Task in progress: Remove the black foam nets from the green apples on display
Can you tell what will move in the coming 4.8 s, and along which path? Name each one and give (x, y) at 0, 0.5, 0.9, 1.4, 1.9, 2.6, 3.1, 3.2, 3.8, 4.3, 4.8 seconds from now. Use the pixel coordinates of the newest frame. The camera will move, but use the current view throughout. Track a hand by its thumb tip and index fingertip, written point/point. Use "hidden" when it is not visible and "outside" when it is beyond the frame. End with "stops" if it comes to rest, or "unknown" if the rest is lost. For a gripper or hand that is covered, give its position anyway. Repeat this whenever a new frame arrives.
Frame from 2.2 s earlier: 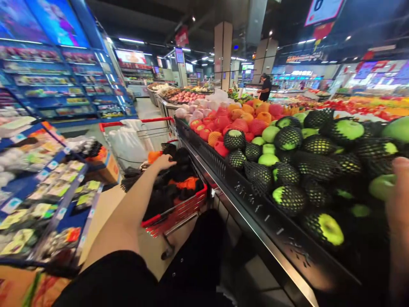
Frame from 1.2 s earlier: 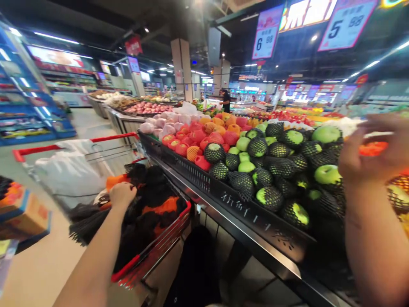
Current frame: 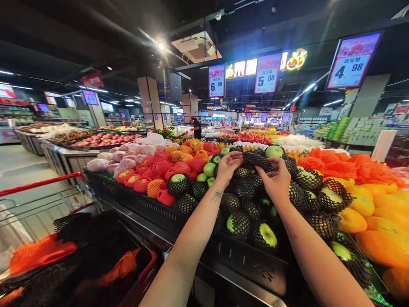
black foam net: (254, 160) (246, 168) (247, 173) (262, 173) (256, 174) (244, 192) (257, 180) (258, 179) (245, 166) (245, 166) (250, 172)
green apple: (210, 170) (210, 170) (210, 170) (207, 171) (219, 170) (247, 168) (245, 179) (245, 175) (242, 168) (243, 168) (248, 172)
left hand: (244, 160)/(240, 154) (241, 164)/(239, 159) (247, 170)/(243, 167) (217, 164)/(208, 162) unknown
right hand: (258, 166)/(266, 161) (250, 172)/(255, 160) (247, 174)/(249, 170) (252, 170)/(262, 176) (252, 171)/(256, 172) (238, 189)/(237, 185) (255, 169)/(260, 169) (256, 167)/(260, 168) (257, 166)/(255, 164) (254, 171)/(254, 158) (248, 179)/(253, 169)

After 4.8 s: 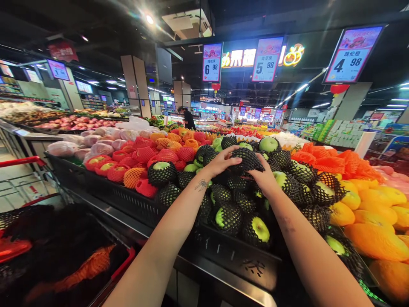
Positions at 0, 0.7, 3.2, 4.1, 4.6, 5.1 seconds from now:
black foam net: (245, 160) (243, 157) (217, 142) (221, 146) stops
green apple: (243, 160) (243, 155) (216, 142) (219, 146) stops
left hand: (242, 159)/(244, 152) (235, 151)/(232, 150) (216, 150)/(212, 136) (206, 145)/(201, 139) unknown
right hand: (243, 168)/(248, 158) (242, 164)/(252, 155) (247, 154)/(247, 156) (250, 154)/(250, 153) (235, 171)/(237, 169) (236, 168)/(239, 168)

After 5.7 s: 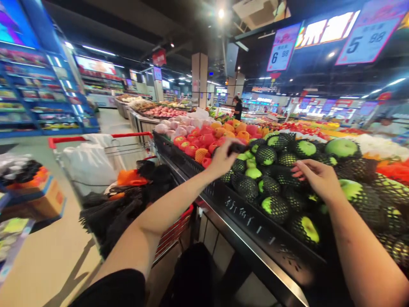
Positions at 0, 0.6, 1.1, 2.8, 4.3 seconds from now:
black foam net: (238, 148) (296, 152) (298, 174) (317, 168) (293, 182)
green apple: (253, 173) hidden hidden (253, 176) (281, 156)
left hand: (241, 150)/(242, 144) (285, 155)/(284, 154) (294, 166)/(290, 159) (268, 179)/(259, 165) (271, 150)/(287, 156)
right hand: (295, 162)/(293, 166) (311, 159)/(319, 159) (292, 168)/(297, 166) (313, 159)/(316, 169) (295, 172)/(297, 172)

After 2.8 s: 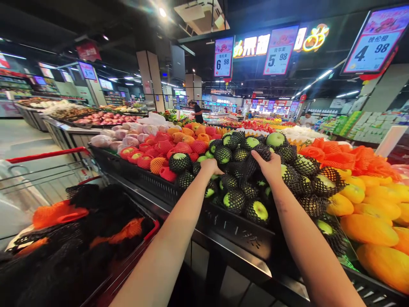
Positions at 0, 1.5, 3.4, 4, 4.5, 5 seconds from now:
black foam net: (257, 159) (242, 174) (246, 172) (239, 169) (238, 158) (244, 159)
green apple: (214, 175) (231, 153) (234, 167) (235, 170) (235, 158) (240, 160)
left hand: (227, 175)/(219, 164) (223, 149)/(236, 153) (237, 162)/(241, 158) (225, 154)/(233, 156) (229, 157)/(234, 151) (232, 158)/(236, 151)
right hand: (252, 152)/(257, 159) (241, 166)/(243, 165) (243, 156)/(246, 156) (240, 153)/(238, 161) (241, 162)/(238, 157) (238, 167)/(245, 152)

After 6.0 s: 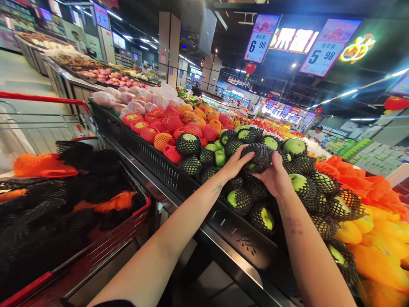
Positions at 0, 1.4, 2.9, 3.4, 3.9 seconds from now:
black foam net: (257, 157) (226, 160) (222, 161) stops
green apple: (256, 158) (224, 160) (221, 161) stops
left hand: (254, 153)/(255, 148) (226, 172)/(227, 154) (68, 167)/(68, 163) (53, 181)/(48, 177) (114, 117)/(106, 113)

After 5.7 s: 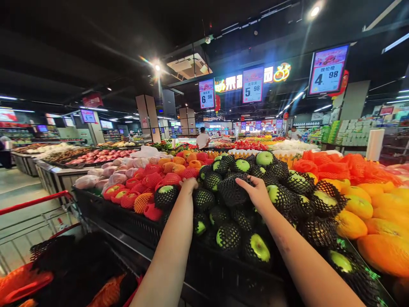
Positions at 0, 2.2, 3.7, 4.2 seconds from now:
black foam net: (233, 189) (242, 187) (226, 169) (232, 178)
green apple: hidden (236, 176) (222, 163) (234, 175)
right hand: (235, 180)/(239, 185) (241, 174)/(244, 175) (239, 179)/(240, 169) (237, 189)/(242, 160)

